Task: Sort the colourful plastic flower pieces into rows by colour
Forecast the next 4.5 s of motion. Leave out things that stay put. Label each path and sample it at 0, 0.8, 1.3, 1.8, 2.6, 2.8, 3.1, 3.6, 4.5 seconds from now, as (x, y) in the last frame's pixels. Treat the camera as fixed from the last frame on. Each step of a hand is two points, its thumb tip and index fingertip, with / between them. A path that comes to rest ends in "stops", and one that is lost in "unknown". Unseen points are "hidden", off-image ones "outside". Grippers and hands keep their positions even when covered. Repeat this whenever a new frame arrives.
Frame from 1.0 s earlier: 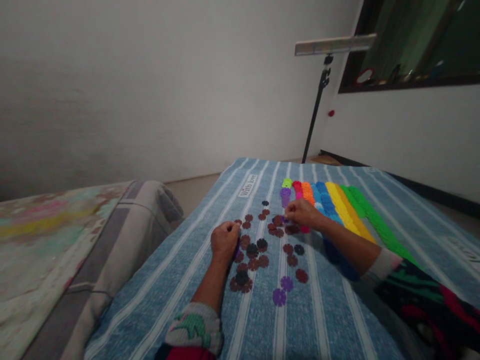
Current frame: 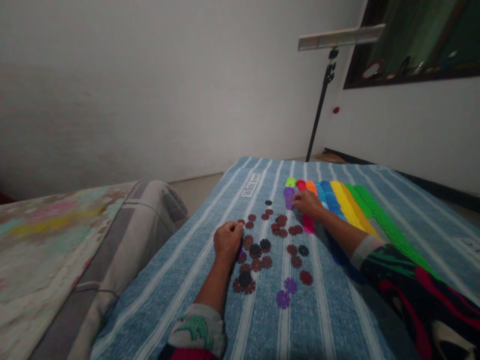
purple flower piece: (290, 286) (288, 283) hidden hidden (290, 207) hidden hidden hidden hidden
purple flower piece: (283, 299) (283, 299) (283, 299) (283, 299) (283, 299) (280, 299) (283, 288) (290, 207) (290, 208)
right hand: (295, 203)/(293, 206) (293, 298)/(288, 284) (293, 284)/(296, 275) unknown

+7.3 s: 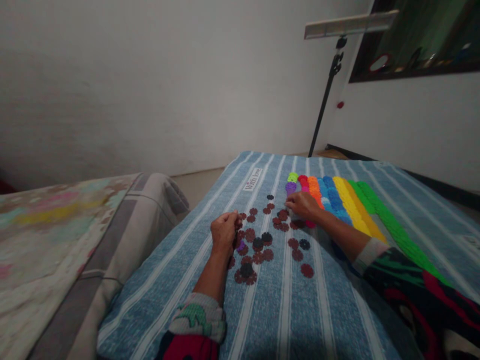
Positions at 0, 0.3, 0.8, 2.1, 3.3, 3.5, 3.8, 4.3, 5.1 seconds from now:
purple flower piece: (242, 248) (242, 246) (239, 237) (293, 202) (295, 205) hidden hidden hidden hidden
left hand: (239, 211)/(241, 218) (237, 209)/(239, 217) (236, 208)/(240, 217) (240, 210)/(242, 218) (258, 216)/(257, 215) (254, 208)/(252, 207) (270, 219)/(273, 212) (291, 243)/(288, 236) (298, 236)/(292, 230)
right hand: (286, 204)/(286, 208) (249, 243)/(249, 243) (241, 248)/(241, 244) (296, 203)/(294, 205) (307, 259)/(302, 267) (309, 258)/(304, 266) (307, 255)/(302, 265) (307, 252)/(302, 258) (308, 252)/(303, 260)

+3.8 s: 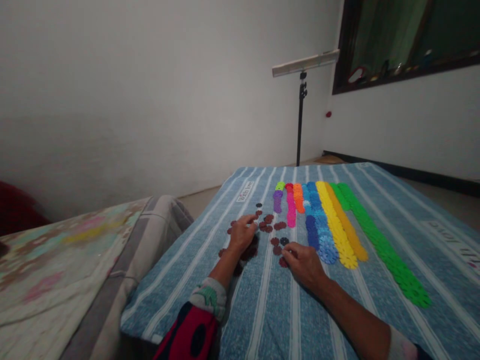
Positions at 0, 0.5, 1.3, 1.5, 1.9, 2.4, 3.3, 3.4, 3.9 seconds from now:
left hand: (256, 224)/(259, 218) (274, 243)/(274, 238) (280, 237)/(277, 232) (288, 230)/(282, 226) (279, 254)/(276, 241) (277, 270)/(278, 251) (277, 270)/(273, 256) (276, 267)/(271, 255) (271, 268)/(266, 257)

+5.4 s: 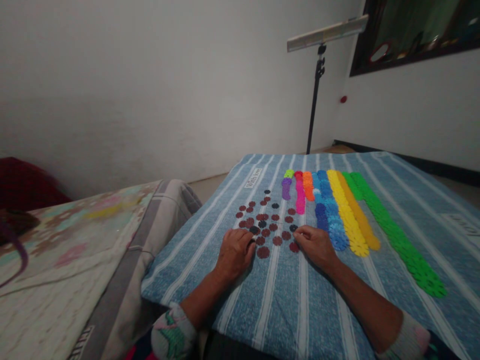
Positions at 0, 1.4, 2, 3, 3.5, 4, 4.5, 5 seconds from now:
left hand: (253, 244)/(255, 243) (253, 239)/(256, 231) (257, 229)/(255, 231) (250, 237)/(252, 234) (253, 240)/(254, 235) (252, 235)/(253, 231) (252, 237)/(250, 237) (253, 242)/(253, 242)

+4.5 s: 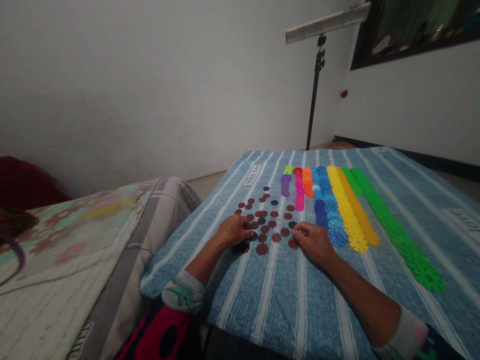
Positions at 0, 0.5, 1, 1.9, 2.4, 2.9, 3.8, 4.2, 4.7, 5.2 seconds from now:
black flower piece: (252, 234) (253, 237) (252, 237) (259, 215) (257, 207) stops
left hand: (250, 234)/(249, 234) (251, 239)/(251, 239) (251, 239)/(251, 237) (260, 215)/(255, 214) (256, 204)/(256, 202) (254, 206)/(258, 204) (253, 209)/(256, 208) stops

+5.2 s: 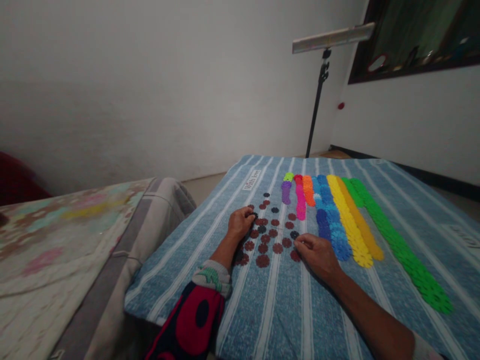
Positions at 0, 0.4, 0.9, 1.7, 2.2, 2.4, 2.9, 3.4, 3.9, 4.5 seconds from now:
left hand: (253, 216)/(255, 215) (253, 216)/(255, 215) (257, 215)/(257, 216) (265, 215)/(260, 216) (258, 212)/(254, 212) (257, 212)/(253, 211) (254, 212)/(251, 208) (252, 210)/(249, 206) (253, 210)/(249, 207) (256, 211)/(251, 210)
right hand: (297, 242)/(295, 248) (296, 242)/(295, 248) (296, 241)/(295, 249) (296, 242)/(295, 249) (296, 242)/(295, 249) (296, 242)/(295, 250) (296, 237)/(298, 244) (303, 229)/(305, 238) (303, 229)/(304, 238) (300, 232)/(302, 241)

